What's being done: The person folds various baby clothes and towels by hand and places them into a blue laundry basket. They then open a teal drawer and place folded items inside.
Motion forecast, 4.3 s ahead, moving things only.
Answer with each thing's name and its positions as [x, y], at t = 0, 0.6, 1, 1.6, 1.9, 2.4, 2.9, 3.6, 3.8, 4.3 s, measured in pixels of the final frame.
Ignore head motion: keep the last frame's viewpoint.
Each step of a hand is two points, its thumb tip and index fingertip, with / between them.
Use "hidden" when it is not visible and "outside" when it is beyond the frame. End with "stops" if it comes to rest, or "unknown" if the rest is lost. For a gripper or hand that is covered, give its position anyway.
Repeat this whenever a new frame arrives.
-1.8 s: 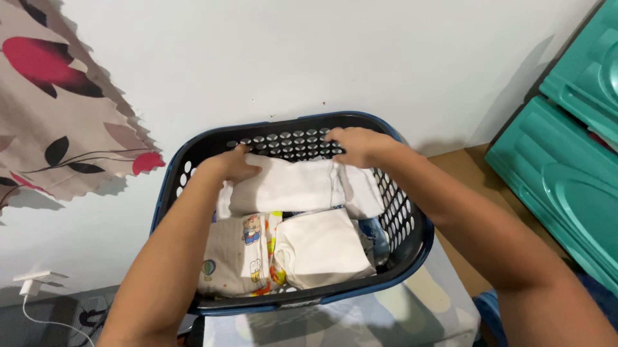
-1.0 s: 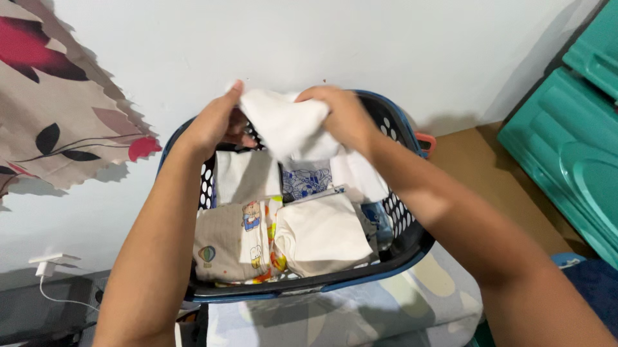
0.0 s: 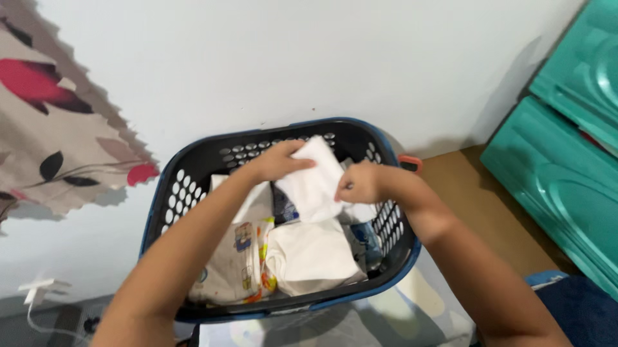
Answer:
small white folded cloth: [313, 180] [363, 191] [357, 193] [359, 198] stops
navy blue garment with white trim: [577, 313] [577, 313] [577, 313] [577, 313] [577, 313] outside outside [514, 126] [402, 134] [320, 146]
left hand: [315, 164]/[314, 153] [362, 224]/[366, 181] [366, 225]/[362, 191] [369, 244]/[375, 210] [333, 218]/[337, 194] [326, 216]/[328, 196] [329, 217]/[332, 197] [305, 113]/[361, 123] [283, 124]/[366, 139] [295, 129]/[308, 119]
right hand: [344, 196]/[335, 198] [367, 167]/[367, 168] [353, 175]/[352, 178] [372, 160]/[365, 157] [492, 252]/[488, 247] [520, 322]/[550, 277] outside [520, 35]/[492, 5] [392, 58]/[357, 46] [308, 165]/[293, 144]

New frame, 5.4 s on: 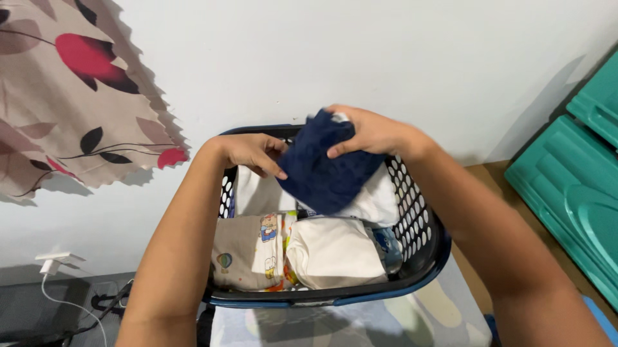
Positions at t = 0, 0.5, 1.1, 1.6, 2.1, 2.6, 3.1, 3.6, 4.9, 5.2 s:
navy blue garment with white trim: [328, 166] [331, 195] [329, 193] [320, 175] [323, 179] [338, 191] stops
folded blue towel: [594, 323] [594, 323] [594, 323] [594, 323] [594, 323] outside outside hidden [262, 168] [239, 119]
left hand: [282, 178]/[292, 165] [302, 169]/[289, 162] [312, 221]/[323, 156] [339, 222]/[333, 171] [347, 217]/[351, 175] [348, 279]/[374, 223] [358, 266]/[372, 222] [335, 131]/[345, 108] [251, 137]/[234, 113] [136, 98]/[181, 85]
right hand: [329, 155]/[318, 118] [318, 186]/[312, 160] [345, 210]/[330, 170] [332, 188]/[326, 177] [335, 171]/[322, 162] [515, 301]/[531, 275] [499, 340]/[511, 305] unknown

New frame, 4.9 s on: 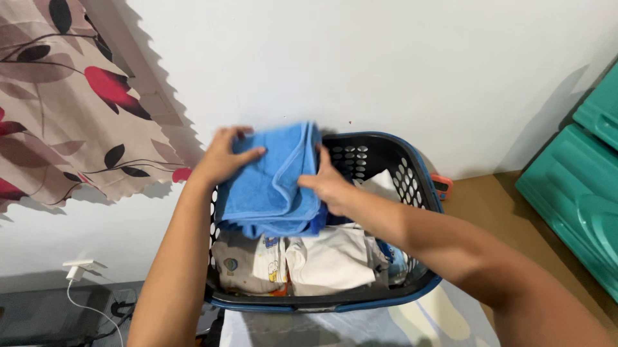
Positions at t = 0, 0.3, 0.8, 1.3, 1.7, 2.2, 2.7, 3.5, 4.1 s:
folded blue towel: [270, 180] [249, 137] [268, 195] [272, 193] [276, 194] [286, 199] [284, 207] [305, 210] [305, 210]
left hand: [261, 150]/[245, 127] [156, 116]/[197, 103] [269, 181]/[245, 147] [262, 162]/[235, 149] [261, 154]/[240, 124] [320, 205]/[302, 160] [313, 193]/[298, 158] [216, 179]/[207, 162] [201, 200]/[212, 200]
right hand: [299, 181]/[319, 146] [306, 173]/[304, 132] [317, 189]/[316, 192] [296, 180]/[307, 146] [302, 177]/[309, 146] [299, 185]/[303, 163] [369, 187]/[366, 168] [421, 210]/[427, 172] [454, 190]/[439, 160]

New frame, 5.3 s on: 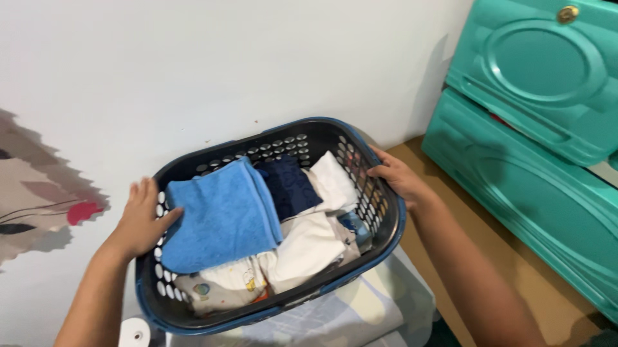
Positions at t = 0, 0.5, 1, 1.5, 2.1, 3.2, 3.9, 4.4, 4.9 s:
cream folded shorts: hidden hidden hidden hidden outside outside [598, 304] [575, 257] [583, 275]
black top with white trim: hidden hidden hidden hidden outside hidden [517, 307] [531, 262] [528, 252]
tan ribbed top: hidden hidden hidden hidden hidden hidden hidden [508, 267] [533, 285]
dark green folded clothes: hidden hidden hidden hidden outside outside [508, 346] [498, 303] [498, 311]
left hand: [180, 210]/[149, 177] [219, 214]/[208, 172] [245, 235]/[239, 183] [274, 207]/[262, 173] [354, 184]/[361, 155] [453, 258]/[457, 240] [453, 262]/[457, 243] [475, 199]/[466, 191] [430, 208]/[434, 194]
right hand: [368, 173]/[358, 147] [375, 173]/[370, 149] [364, 167]/[357, 138] [315, 202]/[303, 188] [364, 190]/[356, 182] outside/[543, 337] [465, 287]/[443, 262] [456, 223]/[459, 204] [482, 233]/[486, 219]

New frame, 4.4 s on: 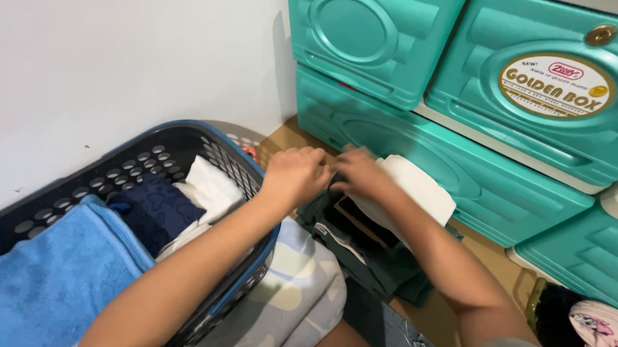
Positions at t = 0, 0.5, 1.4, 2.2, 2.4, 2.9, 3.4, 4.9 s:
cream folded shorts: [410, 195] [410, 212] [358, 201] [373, 194] [415, 192] [474, 296] [478, 302] [478, 302]
black top with white trim: [365, 218] [336, 220] [336, 220] [336, 220] [336, 220] [336, 220] [336, 220] [335, 208]
tan ribbed top: [359, 226] [366, 250] stops
dark green folded clothes: [377, 253] [368, 275] stops
wide teal plastic drawer: [415, 159] [415, 159] [415, 159] [415, 159] [415, 159] [415, 159] [415, 159] [392, 156]
left hand: [328, 170]/[319, 165] [283, 195]/[283, 180] [179, 207]/[176, 194] [182, 211]/[179, 197] [184, 195]/[183, 181] [295, 155]/[293, 137] [400, 119]/[401, 108] [353, 242]/[354, 212]
right hand: [338, 191]/[336, 172] [355, 194]/[357, 180] [329, 216]/[313, 190] [385, 174]/[384, 168] [438, 168]/[432, 161] [443, 281]/[442, 260] [389, 180]/[383, 172] [399, 176]/[399, 176]

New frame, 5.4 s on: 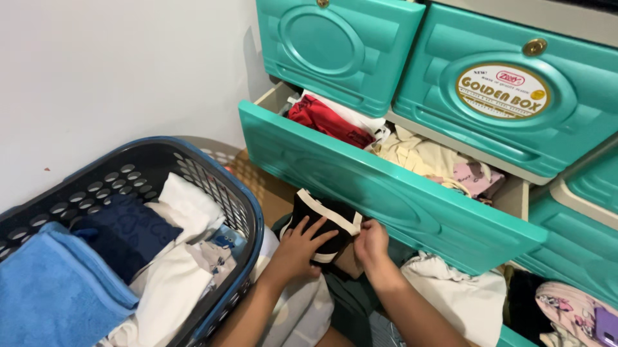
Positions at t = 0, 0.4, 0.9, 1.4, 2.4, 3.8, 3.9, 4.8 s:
black top with white trim: [323, 227] [320, 216] [385, 137] [390, 149] [387, 135] [392, 117] stops
tan ribbed top: [350, 260] [350, 260] [350, 260] [350, 260] [349, 231] [453, 119] [449, 138] [435, 176]
left hand: [316, 270]/[335, 231] [307, 237]/[316, 212] [375, 189]/[400, 159] [388, 159]/[386, 142] [331, 220]/[317, 190] [421, 132]/[416, 99] [424, 142]/[416, 107] [340, 134]/[334, 131]
right hand: [366, 222]/[366, 216] [354, 218]/[343, 212] [397, 140]/[388, 135] [399, 151]/[401, 157] [373, 154]/[364, 150] [460, 126]/[453, 102] [455, 138]/[448, 117] [389, 151]/[379, 141]

